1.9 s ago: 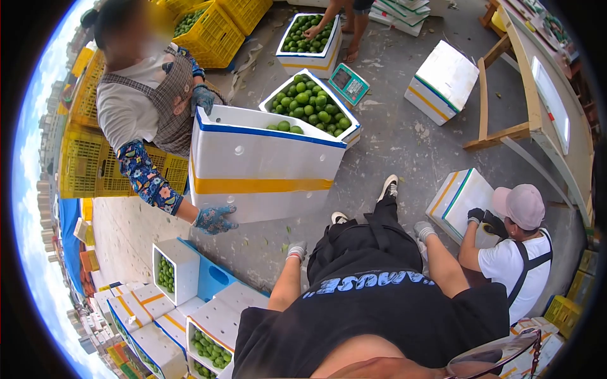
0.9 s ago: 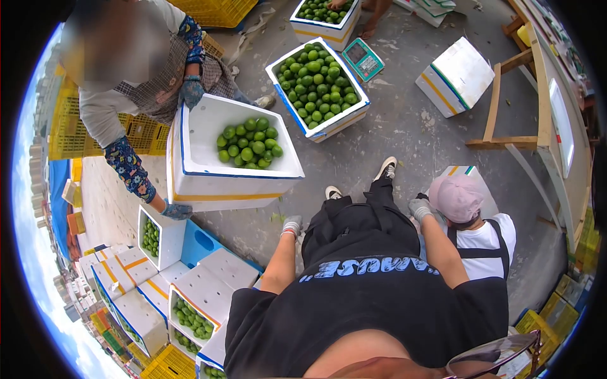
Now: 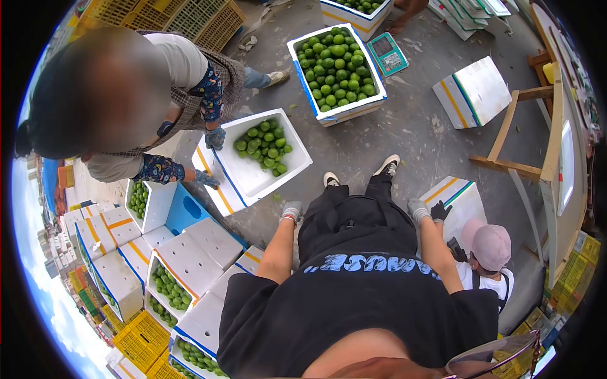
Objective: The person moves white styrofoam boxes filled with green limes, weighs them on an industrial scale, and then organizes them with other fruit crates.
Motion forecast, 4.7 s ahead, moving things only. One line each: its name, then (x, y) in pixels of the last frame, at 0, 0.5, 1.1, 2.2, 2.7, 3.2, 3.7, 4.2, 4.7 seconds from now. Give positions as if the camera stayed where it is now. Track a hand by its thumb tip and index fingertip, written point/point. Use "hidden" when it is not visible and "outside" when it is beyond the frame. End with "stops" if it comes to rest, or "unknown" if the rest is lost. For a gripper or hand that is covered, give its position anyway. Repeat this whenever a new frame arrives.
handful of green limes: hidden hidden hidden hidden (343, 63) (328, 44) (346, 50) (357, 78) (339, 137)
left hand: (300, 209)/(298, 208) (300, 214)/(299, 213) (299, 206)/(297, 204) (318, 90)/(317, 89) (336, 62)/(339, 59) (317, 42)/(327, 42) (324, 42)/(332, 42) (349, 74)/(341, 77) (345, 137)/(330, 136)
right hand: (408, 202)/(406, 206) (406, 210)/(405, 213) (407, 207)/(405, 210) (433, 189)/(431, 191) (386, 68)/(381, 71) (344, 52)/(346, 43) (368, 43)/(353, 42) (365, 73)/(353, 78) (338, 115)/(332, 125)

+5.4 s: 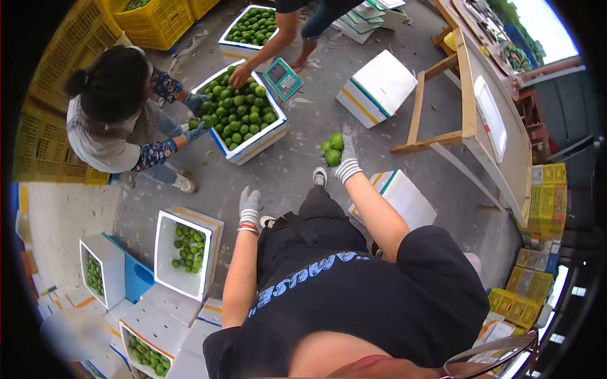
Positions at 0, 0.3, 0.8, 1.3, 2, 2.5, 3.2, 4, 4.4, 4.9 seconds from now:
handful of green limes: (333, 149) (441, 123) (478, 131) (471, 138) (480, 122) hidden hidden hidden hidden hidden
left hand: (257, 191)/(249, 185) (247, 203)/(245, 203) (265, 182)/(264, 183) (284, 178)/(276, 177) (261, 222)/(259, 222) (237, 275)/(240, 275) (235, 274)/(238, 275) (214, 289)/(218, 289) (225, 287)/(228, 288) (221, 287)/(223, 287)
right hand: (346, 131)/(333, 139) (457, 117)/(444, 118) (476, 124)/(478, 131) (475, 129)/(476, 132) (468, 102)/(474, 103) (321, 170)/(320, 166) (258, 132)/(261, 132) (295, 216)/(297, 211) (292, 203)/(296, 200) (283, 203)/(286, 198)

